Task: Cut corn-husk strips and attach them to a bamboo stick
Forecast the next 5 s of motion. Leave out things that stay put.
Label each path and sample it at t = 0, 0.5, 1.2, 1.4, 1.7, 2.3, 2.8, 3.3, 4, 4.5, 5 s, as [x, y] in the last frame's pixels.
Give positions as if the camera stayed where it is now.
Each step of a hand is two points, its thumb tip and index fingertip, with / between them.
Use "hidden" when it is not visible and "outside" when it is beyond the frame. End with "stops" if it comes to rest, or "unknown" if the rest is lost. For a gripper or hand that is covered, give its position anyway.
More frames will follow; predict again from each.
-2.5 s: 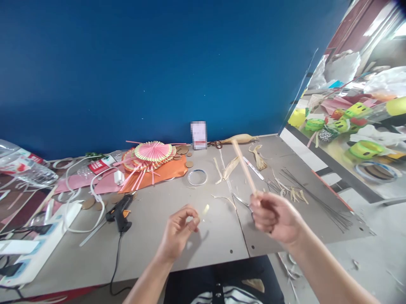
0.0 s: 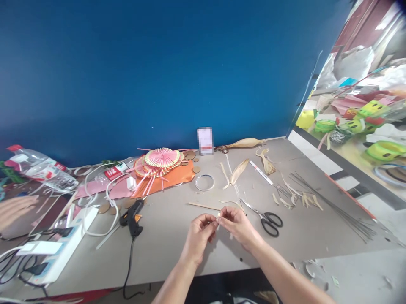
short corn-husk strip: [218, 217] [223, 218] [218, 205] [218, 207] [218, 210] [223, 211] [276, 200] stops
long thin corn-husk strip: [230, 202] [230, 202] [230, 202] [230, 202] [230, 202] [230, 202] [230, 202] [229, 202] [226, 208] [226, 202] [220, 195]
left hand: [218, 220]/[217, 224] [227, 222]/[223, 227] [217, 206]/[218, 209] [218, 207]/[219, 210] [216, 203]/[216, 213] [217, 206]/[217, 203] [225, 201]/[226, 200] [223, 205]/[226, 205] [223, 206]/[220, 211] [219, 211]/[221, 204] [223, 202]/[223, 205]
right hand: [217, 217]/[220, 220] [224, 217]/[228, 220] [220, 211]/[221, 211] [218, 213]/[222, 217] [220, 216]/[221, 218] [230, 217]/[227, 221] [280, 203]/[277, 201] [234, 205]/[230, 202] [231, 206]/[232, 212] [235, 203]/[237, 209] [241, 195]/[238, 203]

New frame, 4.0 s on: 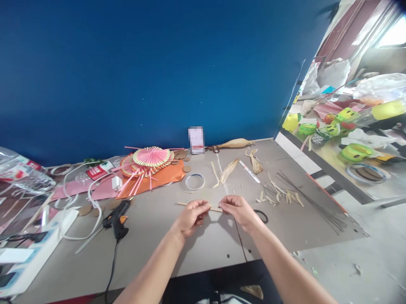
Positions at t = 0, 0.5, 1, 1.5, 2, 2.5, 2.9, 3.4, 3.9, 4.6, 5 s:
black-handled scissors: [252, 213] [252, 213] [252, 213] [252, 213] [252, 213] [252, 213] [252, 213] [252, 213] [250, 219] [216, 246] [213, 246]
long thin corn-husk strip: [214, 205] [214, 200] [209, 193] [213, 196] [216, 204] [215, 208] [217, 209] [206, 203] [188, 206] [197, 213] [193, 216]
left hand: [211, 205]/[209, 209] [208, 209]/[210, 202] [212, 200]/[212, 203] [213, 203]/[212, 206] [214, 206]/[214, 210] [215, 214]/[216, 211] [213, 212]/[213, 207] [210, 203]/[210, 208] [198, 205]/[197, 206] [195, 218]/[196, 213] [192, 218]/[193, 213]
right hand: [220, 204]/[221, 210] [224, 201]/[225, 207] [230, 193]/[227, 201] [213, 200]/[215, 201] [218, 197]/[220, 199] [218, 197]/[219, 198] [221, 199]/[222, 200] [238, 213]/[236, 209] [260, 227]/[262, 228] [215, 252]/[223, 254] [215, 254]/[224, 255]

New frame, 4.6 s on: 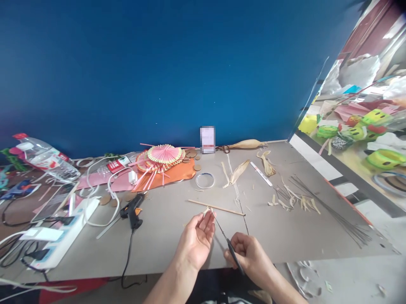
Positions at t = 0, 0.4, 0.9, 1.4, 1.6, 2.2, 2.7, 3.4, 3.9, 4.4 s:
black-handled scissors: [230, 245] [226, 245] [228, 240] [235, 232] [237, 222] [236, 226] [240, 228] [242, 232] stops
long thin corn-husk strip: [207, 211] [204, 214] [205, 217] [197, 212] [203, 205] [203, 202] [203, 203] [205, 204] [208, 206] [212, 204]
left hand: [205, 216]/[206, 212] [203, 216]/[203, 211] [206, 219]/[205, 216] [207, 212]/[204, 214] [212, 210]/[208, 206] [211, 206]/[210, 204] [213, 209]/[211, 203] [214, 211]/[213, 203] [217, 214]/[216, 203] [217, 210]/[216, 215]
right hand: [224, 252]/[233, 254] [224, 254]/[234, 256] [222, 249]/[236, 251] [231, 242]/[241, 244] [230, 235]/[237, 232] [241, 236]/[244, 234] [242, 240]/[248, 237] [243, 243]/[251, 242] [243, 243]/[252, 243] [243, 243]/[255, 243]

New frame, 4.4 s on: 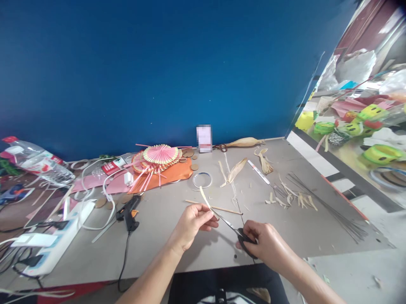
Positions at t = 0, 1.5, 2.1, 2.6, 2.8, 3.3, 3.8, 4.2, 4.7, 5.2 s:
long thin corn-husk strip: [208, 204] [212, 209] [213, 209] [213, 209] [213, 209] [210, 215] [208, 215] stops
left hand: [214, 211]/[213, 216] [214, 216]/[216, 222] [213, 219]/[212, 222] [211, 218]/[210, 219] [209, 216]/[208, 217] [208, 219]/[207, 219] [207, 219]/[209, 219] [207, 217]/[207, 220] [208, 219]/[207, 221] [210, 215]/[209, 214]
right hand: [241, 243]/[253, 243] [240, 248]/[252, 246] [242, 245]/[253, 244] [241, 244]/[254, 243] [241, 244]/[254, 243] [244, 246]/[254, 243] [250, 240]/[257, 237] [250, 241]/[254, 236] [251, 241]/[255, 238] [247, 240]/[255, 238]

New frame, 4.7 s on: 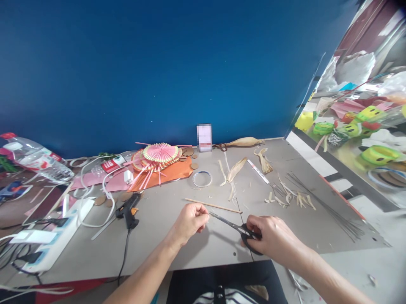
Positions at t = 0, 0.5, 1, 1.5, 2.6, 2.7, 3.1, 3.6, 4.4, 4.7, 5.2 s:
long thin corn-husk strip: [207, 214] [206, 212] [209, 208] [210, 208] [213, 209] [213, 209] [213, 211] [213, 212] [214, 215] stops
left hand: [208, 217]/[207, 219] [210, 213]/[209, 212] [213, 205]/[213, 209] [213, 208]/[213, 208] [216, 210]/[218, 208] [215, 209]/[218, 208] [214, 211]/[218, 214] [216, 213]/[218, 217] [217, 215]/[220, 220] stops

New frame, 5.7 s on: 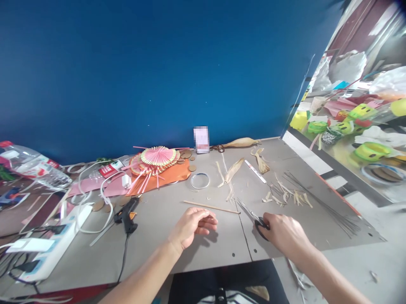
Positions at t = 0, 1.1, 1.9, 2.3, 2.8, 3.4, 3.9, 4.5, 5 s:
bamboo stick: [211, 208] [211, 208] [213, 209] [214, 208] [216, 220] [223, 247] [229, 238] [221, 218] [222, 219]
long thin corn-husk strip: [211, 215] [206, 208] [212, 213] [216, 209] [215, 220] [219, 243] [223, 239] [221, 211] [221, 216]
left hand: [210, 211]/[215, 216] [204, 208]/[207, 207] [210, 210]/[211, 211] [213, 212]/[214, 216] [213, 219]/[213, 225] [219, 241]/[218, 246] [217, 237]/[216, 241] [216, 216]/[214, 222] [219, 223]/[219, 224]
right hand: [260, 224]/[269, 231] [217, 210]/[216, 209] [214, 206]/[216, 214] [217, 205]/[220, 216] [216, 215]/[222, 224] [220, 239]/[223, 251] [232, 236]/[235, 247] [221, 219]/[222, 226] [221, 215]/[224, 227]

